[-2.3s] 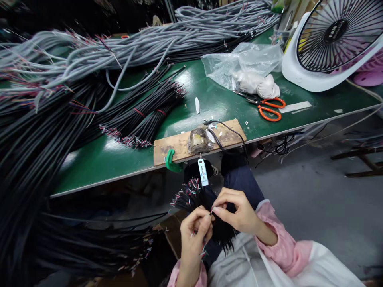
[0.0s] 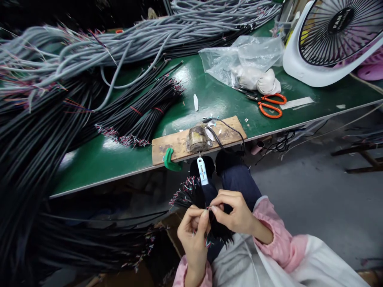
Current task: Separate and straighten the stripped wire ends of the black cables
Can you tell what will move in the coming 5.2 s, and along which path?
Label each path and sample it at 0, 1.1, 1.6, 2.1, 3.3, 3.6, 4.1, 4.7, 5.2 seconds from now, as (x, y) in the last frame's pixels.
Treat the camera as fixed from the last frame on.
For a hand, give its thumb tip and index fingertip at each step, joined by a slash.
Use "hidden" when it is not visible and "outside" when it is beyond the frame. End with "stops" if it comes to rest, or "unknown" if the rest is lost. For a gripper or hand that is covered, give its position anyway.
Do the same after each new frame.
left hand: (206, 210)/(206, 220) (202, 212)/(203, 223) (208, 214)/(208, 228) (210, 216)/(209, 231) (219, 213)/(219, 226) (215, 212)/(214, 222) (212, 212)/(214, 223) (211, 208)/(211, 221) (214, 204)/(213, 215)
right hand: (213, 206)/(210, 213) (208, 211)/(206, 215) (210, 209)/(209, 215) (211, 207)/(211, 214) (215, 197)/(225, 208) (216, 204)/(218, 211) (213, 208)/(217, 217) (215, 203)/(215, 208) (213, 200)/(211, 203)

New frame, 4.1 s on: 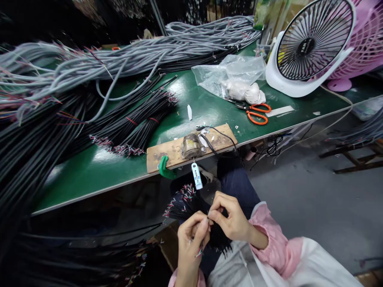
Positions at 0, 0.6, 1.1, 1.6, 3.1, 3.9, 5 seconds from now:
bundle of black cables with stripped ends: (199, 214) (200, 209) (198, 207) (199, 204) (203, 201) (196, 195) (198, 196)
left hand: (207, 217)/(209, 228) (205, 213)/(206, 226) (209, 208)/(208, 220) (210, 205)/(210, 215) (201, 200)/(203, 217) (189, 193)/(194, 200) (198, 191)/(200, 199)
right hand: (207, 212)/(211, 221) (209, 207)/(210, 212) (207, 204)/(206, 208) (211, 199)/(209, 205) (203, 199)/(203, 203) (197, 158)/(191, 178) (203, 161)/(197, 185)

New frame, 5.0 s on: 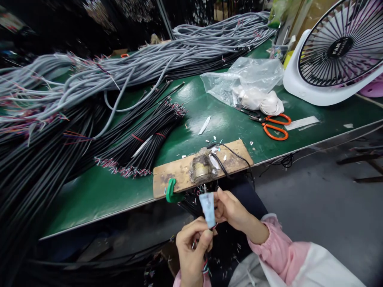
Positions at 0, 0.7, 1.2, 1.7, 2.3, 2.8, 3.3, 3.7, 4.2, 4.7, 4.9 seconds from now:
bundle of black cables with stripped ends: (211, 233) (209, 238) (215, 242) (215, 241) (216, 242) (216, 241) (217, 243) (218, 243) (217, 245) (214, 236) (214, 235)
left hand: (211, 228)/(212, 234) (225, 236)/(223, 239) (226, 241)/(224, 246) (219, 240)/(221, 252) (212, 238)/(218, 252) (215, 241)/(219, 250) (217, 245)/(217, 260) (217, 244)/(219, 250) (215, 247)/(216, 257) (211, 230)/(210, 240) (209, 229)/(209, 239)
right hand: (216, 189)/(208, 214) (213, 251)/(211, 243) (218, 238)/(221, 245) (218, 238)/(222, 247) (221, 223)/(222, 234) (218, 235)/(216, 241) (222, 240)/(219, 246) (216, 239)/(219, 244) (219, 228)/(218, 231) (211, 193)/(198, 213) (211, 193)/(200, 213)

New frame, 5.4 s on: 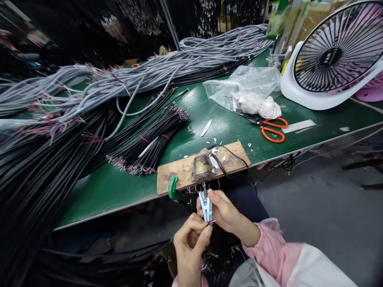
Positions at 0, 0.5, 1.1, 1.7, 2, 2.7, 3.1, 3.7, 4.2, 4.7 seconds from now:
bundle of black cables with stripped ends: (212, 231) (214, 232) (214, 245) (215, 242) (215, 242) (214, 243) (214, 243) (218, 244) stops
left hand: (210, 223)/(208, 239) (212, 228)/(212, 241) (217, 228)/(213, 220) (215, 247)/(218, 254) (214, 242)/(219, 256) (211, 238)/(216, 257) (218, 243)/(221, 256) (217, 244)/(219, 256) (213, 239)/(216, 253) (218, 241)/(220, 256)
right hand: (210, 189)/(199, 211) (218, 213)/(211, 224) (211, 264)/(206, 260) (214, 242)/(215, 249) (214, 239)/(217, 244) (211, 240)/(216, 240) (218, 224)/(224, 235) (218, 224)/(228, 237) (218, 241)/(216, 239) (220, 227)/(223, 235)

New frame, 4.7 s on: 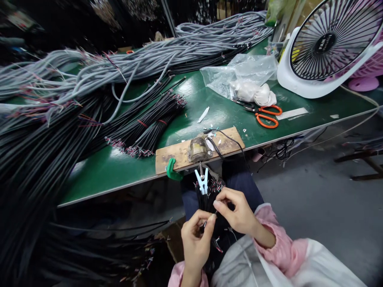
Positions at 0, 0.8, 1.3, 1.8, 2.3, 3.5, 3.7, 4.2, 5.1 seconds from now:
bundle of black cables with stripped ends: (213, 214) (213, 214) (214, 215) (213, 216) (212, 216) (213, 216) (213, 216) (212, 215) (206, 211)
left hand: (213, 214)/(214, 226) (209, 209)/(211, 223) (210, 211)/(212, 226) (208, 213)/(212, 225) (210, 216)/(214, 222) (209, 220)/(212, 224) (206, 219)/(209, 223) (205, 217)/(209, 222) (201, 206)/(200, 211)
right hand: (215, 201)/(218, 209) (210, 205)/(214, 213) (210, 203)/(213, 211) (214, 197)/(217, 208) (213, 200)/(216, 213) (209, 209)/(209, 215) (211, 208)/(212, 215) (209, 212)/(208, 217) (207, 170)/(192, 184)

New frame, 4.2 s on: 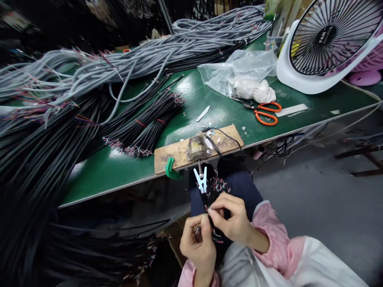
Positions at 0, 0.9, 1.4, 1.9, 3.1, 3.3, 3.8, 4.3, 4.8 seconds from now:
bundle of black cables with stripped ends: (212, 214) (205, 209) (209, 205) (211, 209) (215, 221) (215, 221) (215, 222) (215, 220) (216, 219)
left hand: (204, 216)/(209, 220) (200, 205)/(199, 210) (206, 198)/(203, 204) (206, 201)/(204, 209) (206, 213)/(209, 223) (208, 214)/(209, 225) (205, 211)/(206, 227) (207, 209)/(207, 225) (210, 213)/(209, 229)
right hand: (209, 210)/(208, 215) (205, 168)/(190, 183) (199, 168)/(199, 182) (210, 176)/(204, 190) (215, 210)/(210, 215) (211, 210)/(207, 210) (210, 214)/(210, 219) (209, 212)/(210, 216) (208, 213)/(213, 215)

